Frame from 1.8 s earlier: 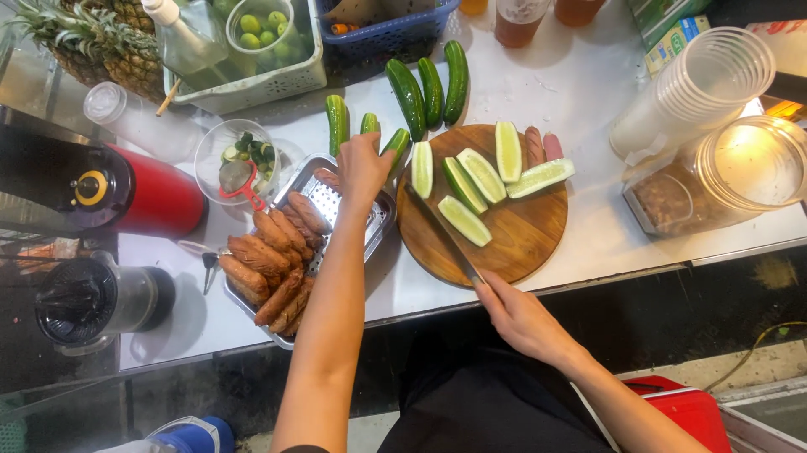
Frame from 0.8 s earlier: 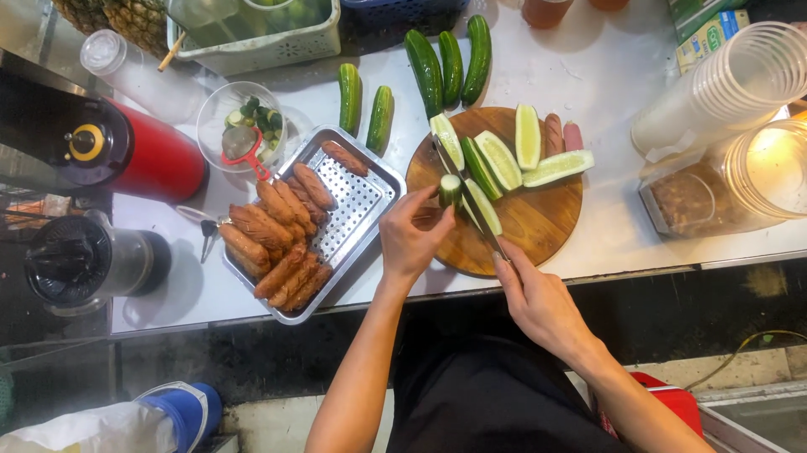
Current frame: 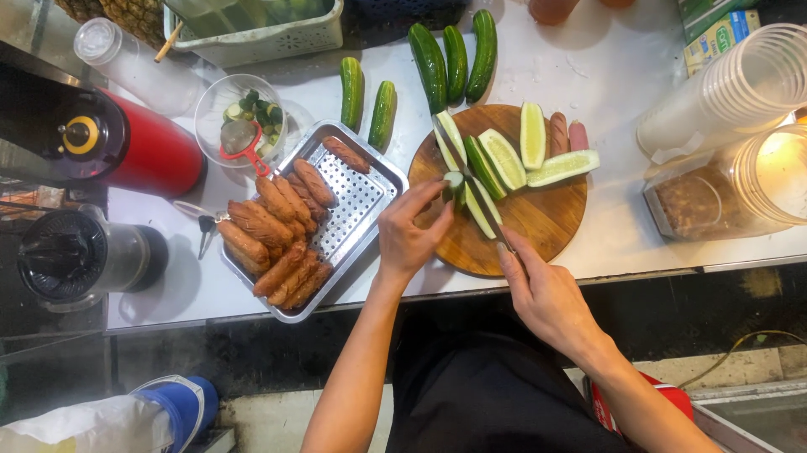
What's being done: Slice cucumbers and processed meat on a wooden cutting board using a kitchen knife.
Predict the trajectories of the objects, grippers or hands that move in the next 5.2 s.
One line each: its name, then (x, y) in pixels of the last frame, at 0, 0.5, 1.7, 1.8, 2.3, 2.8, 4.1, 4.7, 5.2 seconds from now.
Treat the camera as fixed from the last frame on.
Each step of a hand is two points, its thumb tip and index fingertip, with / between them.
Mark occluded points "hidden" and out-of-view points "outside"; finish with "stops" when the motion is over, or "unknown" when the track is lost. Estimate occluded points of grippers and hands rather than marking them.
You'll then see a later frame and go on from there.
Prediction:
kitchen knife: (474, 191) (463, 183) (467, 188) (472, 189) (524, 172) (576, 164) (750, 172) (635, 168) (641, 188)
trimmed cucumber: (453, 186) (453, 186) (456, 188) (446, 187) (457, 157) (483, 148) (558, 170) stops
cucumber half: (483, 208) (483, 208) (483, 208) (483, 208) (483, 208) (483, 208) (481, 218) (475, 192) (490, 184)
cucumber half: hidden hidden (485, 164) (485, 164) (485, 164) (485, 164) (560, 167) hidden hidden
cucumber half: (449, 140) (449, 140) (449, 140) (449, 140) (449, 140) (449, 140) (449, 140) (442, 161) (456, 154)
left hand: (447, 205)/(444, 182) (450, 204)/(445, 181) (452, 211)/(449, 191) (442, 207)/(437, 188) (435, 142)/(430, 128) (477, 130)/(465, 127) (492, 174)/(487, 139) (480, 178)/(434, 160) (506, 169)/(473, 145)
right hand: (504, 256)/(506, 228) (498, 257)/(498, 227) (492, 263)/(491, 239) (494, 262)/(491, 240) (531, 255)/(521, 241) (550, 248)/(542, 229) (586, 238)/(602, 206) (591, 196)/(601, 176) unknown

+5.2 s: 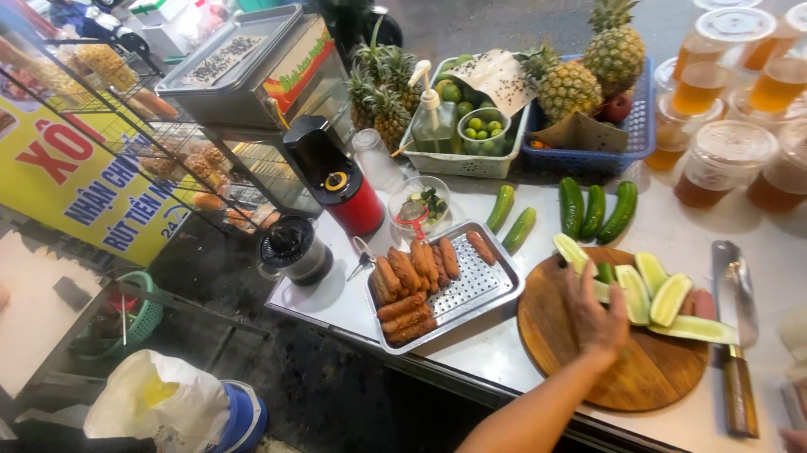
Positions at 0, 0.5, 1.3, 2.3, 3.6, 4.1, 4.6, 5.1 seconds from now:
woven tray with green rim: hidden outside outside outside hidden (701, 413) (523, 281) (513, 251)
metal tray of sausages: (441, 286) (441, 286) (441, 286) (441, 286) (441, 286) (441, 286) (441, 286) (405, 231)
cucumber half: (598, 291) (585, 250) stops
cucumber half: (574, 255) hidden hidden hidden hidden (561, 192) stops
left hand: (615, 285)/(590, 261) (750, 356)/(763, 366) outside outside outside outside (400, 347)/(404, 341) (353, 250)/(359, 258)

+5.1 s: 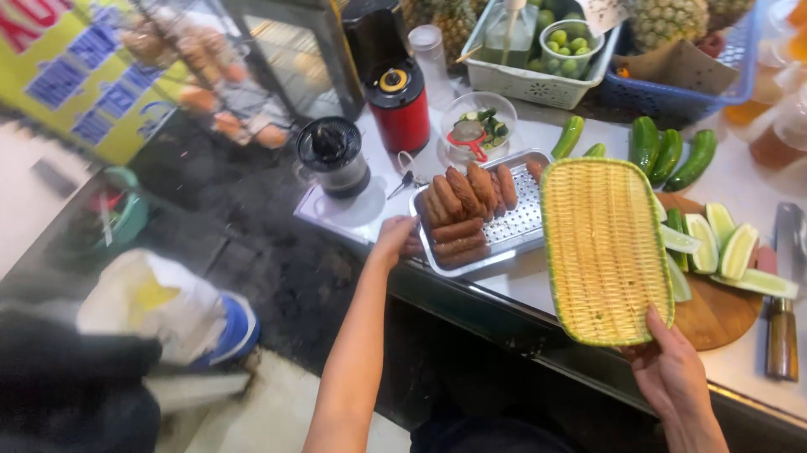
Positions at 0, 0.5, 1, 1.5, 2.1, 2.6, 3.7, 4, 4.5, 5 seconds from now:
kitchen knife: (787, 283) (787, 283) (787, 283) (787, 283) outside (717, 315) (661, 279) (665, 293) (662, 291) (657, 281)
woven tray with green rim: (605, 252) (594, 287) (551, 258) (548, 236) stops
metal tray of sausages: (489, 211) (469, 224) (433, 204) stops
cucumber half: (676, 279) (676, 279) (676, 279) (676, 279) (677, 254) (651, 282) stops
left hand: (417, 218)/(419, 227) (402, 240)/(402, 244) (385, 246)/(382, 250) (368, 272)/(373, 283) (724, 270)/(685, 230) (672, 290)/(667, 270) stops
right hand: (654, 314)/(637, 302) (639, 349)/(627, 339) (583, 309)/(568, 309) (708, 295)/(697, 300) outside (764, 345)/(753, 315) (720, 332)/(707, 318) (725, 337)/(710, 323) (724, 342)/(710, 325) (720, 332)/(703, 318)

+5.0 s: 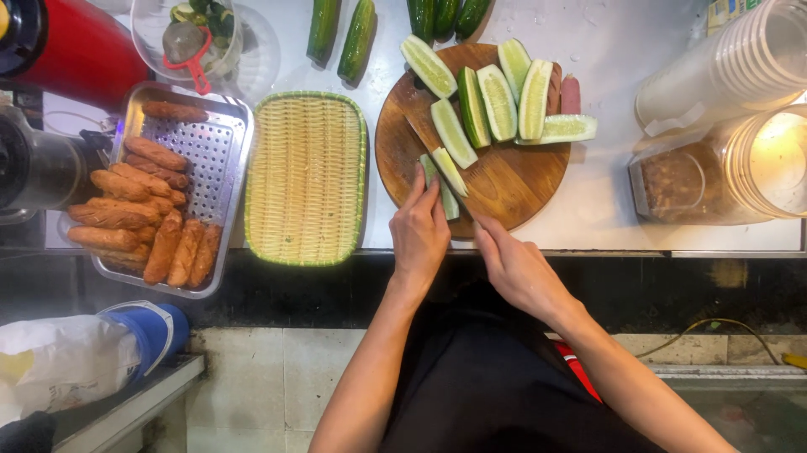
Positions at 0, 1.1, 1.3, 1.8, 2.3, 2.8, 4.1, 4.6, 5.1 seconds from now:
right hand: (482, 238)/(477, 219) (486, 245)/(483, 226) (484, 246)/(481, 225) (489, 250)/(482, 230) (484, 245)/(482, 227) (483, 250)/(479, 230) (488, 243)/(487, 221) (489, 255)/(488, 232) (487, 243)/(483, 223)

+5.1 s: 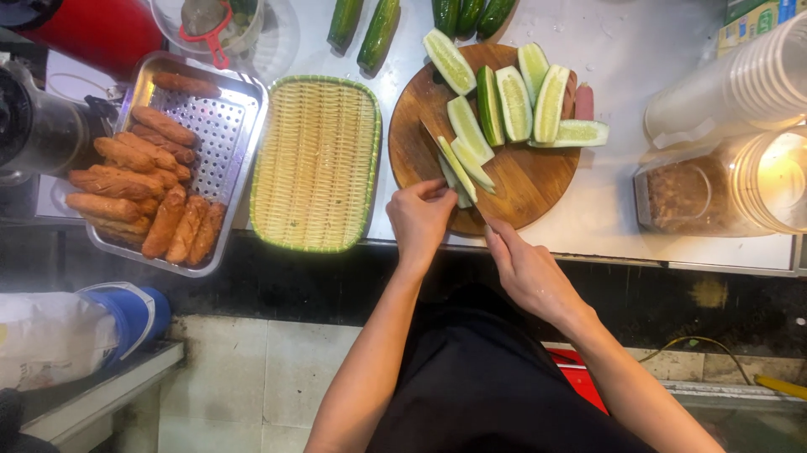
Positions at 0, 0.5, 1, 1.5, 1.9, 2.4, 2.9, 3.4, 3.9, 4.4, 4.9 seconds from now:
kitchen knife: (458, 176) (456, 176) (463, 190) (470, 175) (523, 148) (488, 190) (463, 174) (456, 175) (457, 167) (460, 173) (466, 174)
cucumber half: (455, 179) (451, 178) (452, 179) (437, 165) (459, 171) (459, 171) hidden hidden hidden hidden hidden
cucumber half: (469, 130) (469, 130) (469, 130) (469, 130) (472, 125) (394, 112) (448, 182) (452, 178) stops
left hand: (452, 189)/(443, 181) (452, 183)/(442, 179) (449, 183)/(442, 179) (448, 181)/(436, 170) (448, 128)/(472, 111) (399, 144)/(385, 125) (453, 190)/(437, 171) (448, 188)/(446, 166) stops
right hand: (494, 239)/(489, 220) (493, 246)/(490, 225) (496, 256)/(493, 233) (503, 241)/(497, 223) (543, 222)/(532, 210) (523, 241)/(509, 221) (496, 238)/(489, 223) (485, 241)/(485, 221) (486, 235)/(483, 217) (492, 244)/(488, 224) (494, 237)/(491, 220)

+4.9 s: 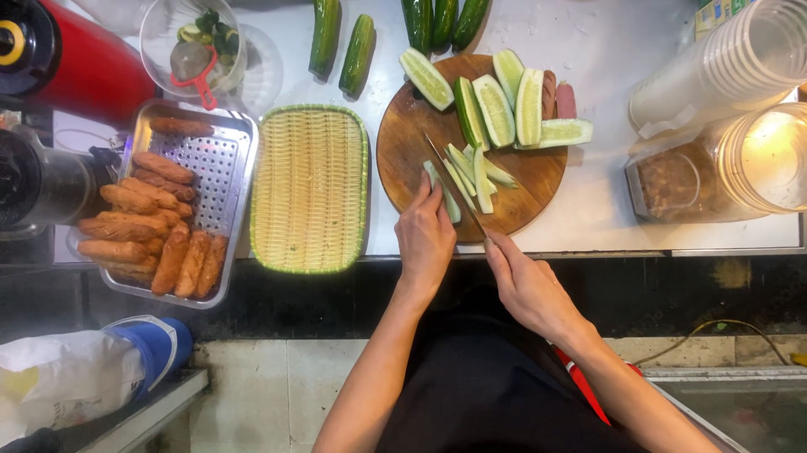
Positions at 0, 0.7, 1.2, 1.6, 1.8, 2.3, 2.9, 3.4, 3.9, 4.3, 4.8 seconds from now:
kitchen knife: (458, 189) (447, 185) (446, 194) (444, 184) (450, 187) (453, 201) (444, 185) (443, 183) (438, 177) (435, 171) (443, 181)
left hand: (441, 202)/(438, 181) (441, 203)/(437, 182) (440, 202)/(436, 184) (442, 205)/(437, 182) (440, 204)/(435, 184) (439, 207)/(437, 185) (438, 201)/(438, 184) (438, 203)/(438, 184) (434, 198)/(425, 191) stops
right hand: (491, 250)/(489, 231) (485, 246)/(479, 231) (487, 255)/(482, 234) (483, 242)/(478, 225) (490, 249)/(486, 229) (490, 260)/(484, 238) (483, 249)/(479, 229) (481, 250)/(475, 231) (475, 241)/(471, 221) (469, 231)/(463, 209) (481, 245)/(478, 225)

